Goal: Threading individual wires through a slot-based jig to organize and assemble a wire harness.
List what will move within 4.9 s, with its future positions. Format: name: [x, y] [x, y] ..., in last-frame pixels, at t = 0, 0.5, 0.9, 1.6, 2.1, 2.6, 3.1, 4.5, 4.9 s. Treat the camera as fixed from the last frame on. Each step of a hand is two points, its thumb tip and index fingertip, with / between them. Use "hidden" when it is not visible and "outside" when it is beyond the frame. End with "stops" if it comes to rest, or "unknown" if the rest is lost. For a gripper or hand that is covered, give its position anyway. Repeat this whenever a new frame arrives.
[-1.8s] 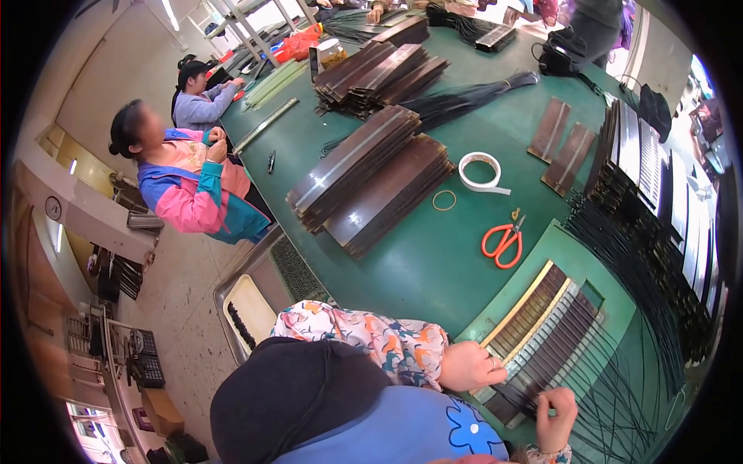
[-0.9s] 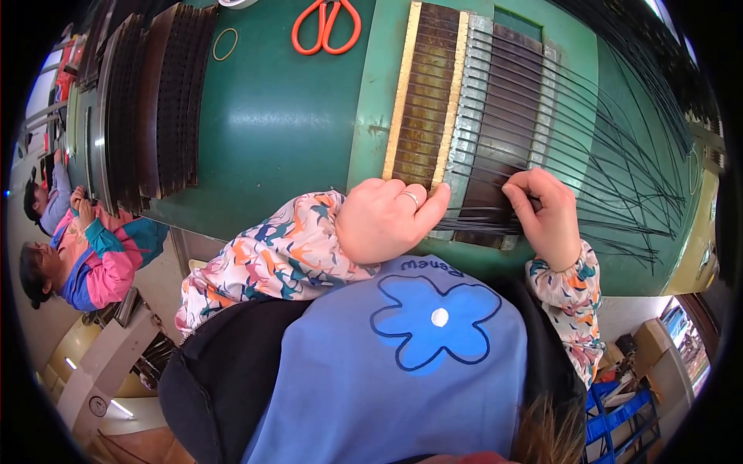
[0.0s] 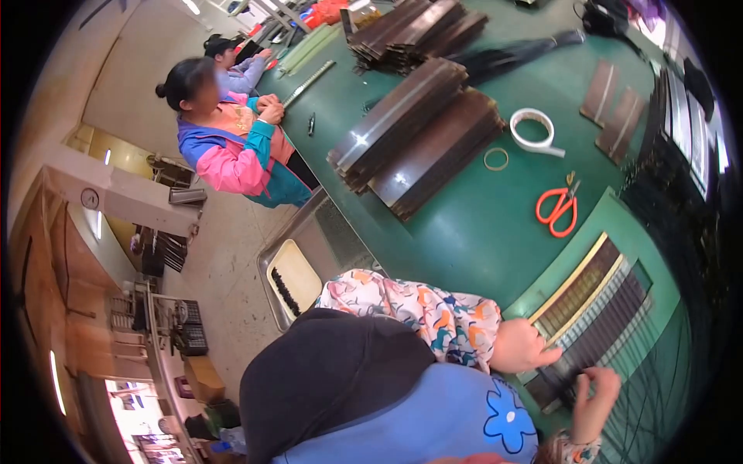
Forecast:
small bunch of black wires: [563, 392] [554, 388] [558, 391] [540, 388] [548, 387] [537, 390] [541, 389] [529, 406] [532, 399]
left hand: [531, 357]/[551, 347] [529, 359]/[540, 352] [528, 367]/[537, 356] [519, 365]/[537, 356] [516, 360]/[546, 347] [517, 373]/[536, 361] [507, 354]/[524, 348] [495, 375]/[512, 374] [500, 371]/[515, 369]
right hand: [580, 381]/[587, 379] [562, 378]/[564, 379] [581, 383]/[581, 383] [562, 369]/[564, 369] [571, 380]/[575, 389] [555, 383]/[562, 383] [565, 388]/[564, 388] [522, 404]/[527, 400] [545, 401]/[546, 399]

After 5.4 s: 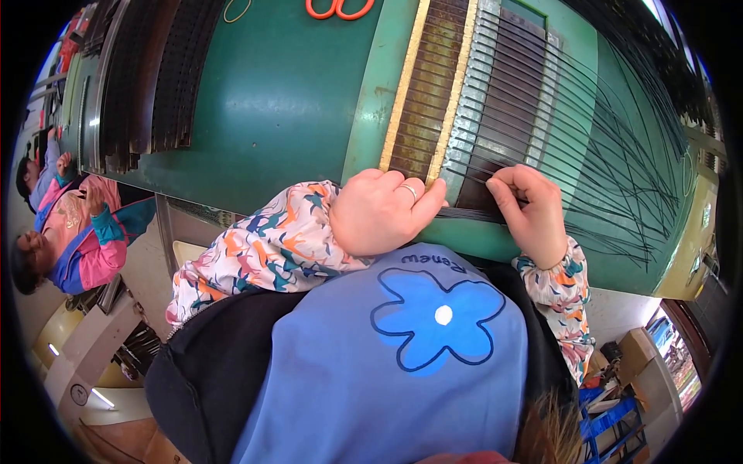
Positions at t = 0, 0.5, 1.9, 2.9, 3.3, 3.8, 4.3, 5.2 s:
small bunch of black wires: [478, 216] [490, 215] [474, 227] [477, 231] [480, 225] [479, 225] [487, 221] [474, 232]
single black wire: hidden hidden [507, 221] [502, 213] [504, 195] [500, 193] [521, 195] [499, 205]
left hand: [424, 207]/[435, 187] [428, 202]/[452, 173] [423, 213]/[429, 191] [417, 210]/[426, 203] [427, 207]/[426, 199] [429, 209]/[434, 194] [427, 207]/[448, 179] [418, 220]/[439, 199]
right hand: [493, 185]/[498, 184] [512, 190]/[524, 196] [492, 226]/[493, 223] [496, 215]/[499, 214] [500, 198]/[505, 200] [497, 198]/[501, 196] [520, 200]/[526, 202] [486, 204]/[490, 204]

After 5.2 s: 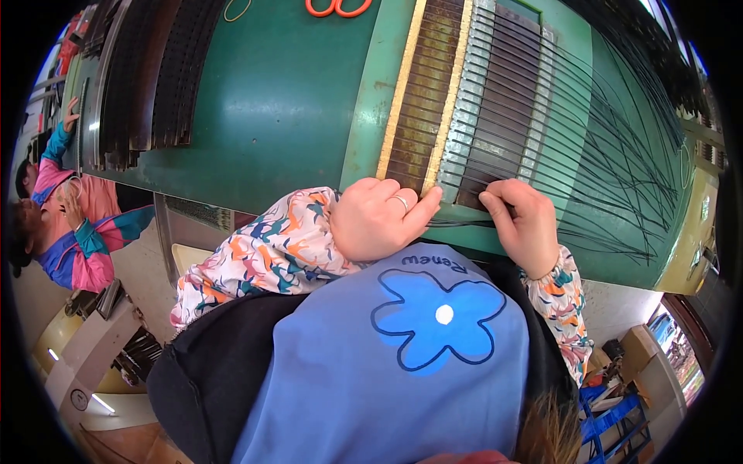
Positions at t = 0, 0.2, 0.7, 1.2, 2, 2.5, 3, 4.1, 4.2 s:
green tape roll: hidden hidden hidden hidden hidden [210, 202] [298, 206] [476, 236] [475, 235]
small bunch of black wires: [476, 224] [477, 218] [504, 221] [589, 142] hidden hidden hidden hidden hidden
single black wire: [499, 196] [500, 193] [517, 199] hidden hidden hidden hidden hidden hidden
left hand: [419, 213]/[439, 191] [421, 213]/[449, 183] [422, 209]/[449, 181] [400, 37]/[408, 27] [181, 205]/[180, 202] [203, 194]/[226, 198] [350, 227]/[369, 226] [456, 311]/[500, 288] [456, 311]/[500, 288]
right hand: [486, 196]/[491, 196] [491, 194]/[501, 200] [533, 205]/[552, 204] [664, 237]/[668, 233] [648, 54]/[639, 28] [434, 140]/[398, 128] [367, 211]/[362, 187] [505, 20]/[507, 7] [510, 25]/[506, 9]

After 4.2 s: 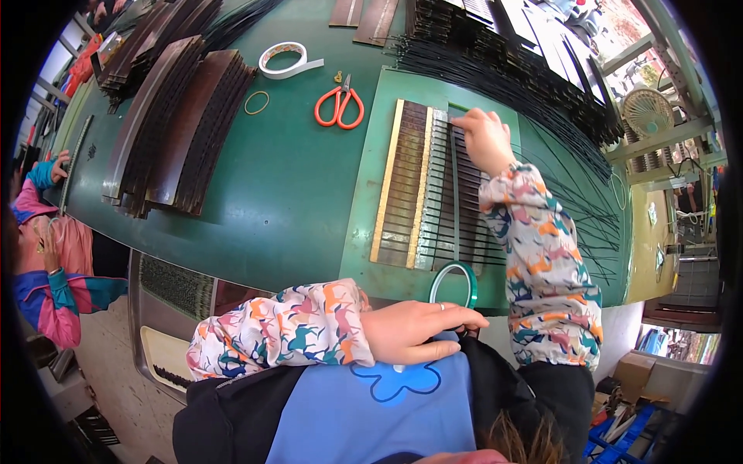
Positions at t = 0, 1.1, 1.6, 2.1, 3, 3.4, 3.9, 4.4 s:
green tape roll: [453, 287] [455, 279] [456, 279] [453, 276] [447, 314] [444, 308] [444, 308] [436, 307]
left hand: [451, 349]/[481, 322] [462, 342]/[489, 317] [465, 338]/[490, 314] [467, 335]/[490, 309] [451, 373]/[471, 353] [452, 355]/[472, 340] [451, 335]/[470, 326] [432, 299]/[437, 277]
right hand: [456, 130]/[453, 117] [466, 171]/[450, 156] [462, 191]/[448, 174] [458, 214]/[448, 194] [450, 240]/[442, 220] [450, 255]/[443, 236] [448, 276]/[438, 253] [327, 105]/[333, 103]

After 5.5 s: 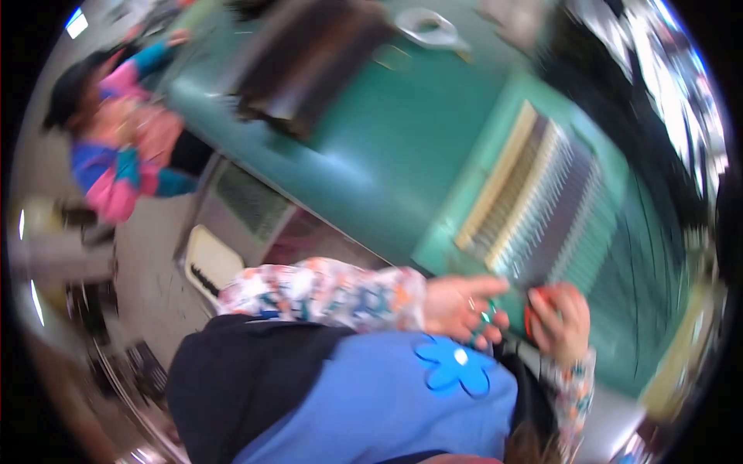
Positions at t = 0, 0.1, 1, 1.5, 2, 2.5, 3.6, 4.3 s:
orange-handled scissors: [533, 306] [531, 301] [530, 292] [595, 329] stops
green tape roll: [483, 321] [475, 321] [477, 325] [493, 337] [555, 332] [544, 329] [545, 327] [550, 324]
left hand: [502, 286]/[505, 311] [491, 285]/[499, 301] [492, 296]/[498, 298] [505, 342]/[516, 309] [514, 392]/[575, 347] [498, 396]/[558, 359] [514, 390]/[567, 356] [527, 387]/[572, 352]
right hand: [537, 319]/[535, 295] [531, 318]/[528, 293] [534, 311]/[528, 287] [545, 318]/[546, 307] [601, 173]/[602, 174] [593, 168]/[597, 158] [585, 213]/[580, 193] [577, 243]/[570, 218]

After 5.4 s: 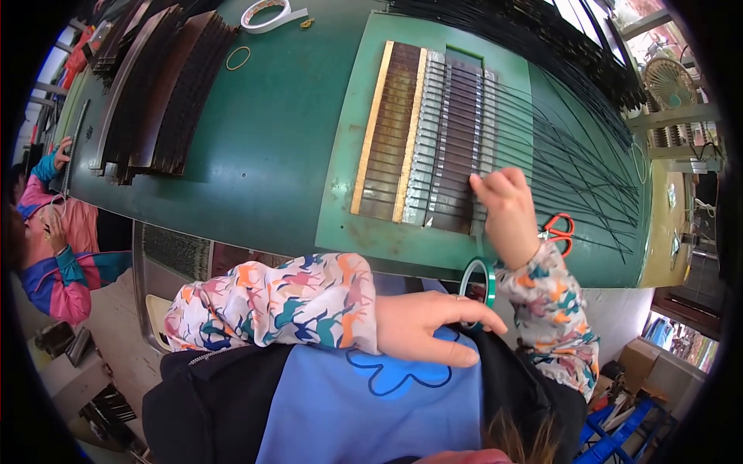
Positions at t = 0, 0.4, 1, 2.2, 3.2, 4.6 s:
orange-handled scissors: [555, 234] [555, 234] [555, 234] [596, 289] [501, 236] [428, 141]
green tape roll: [477, 289] [472, 288] [474, 277] [439, 285] [436, 295] [537, 309]
left hand: [465, 368]/[500, 332] [467, 351]/[498, 323] [472, 323]/[494, 291] [450, 241]/[462, 248] [450, 254]/[465, 259] [548, 212]/[562, 189]
right hand: [482, 199]/[473, 174] [476, 217]/[469, 191] [472, 251]/[467, 220] [595, 289]/[588, 275] [503, 249]/[484, 228] [550, 287]/[536, 290]

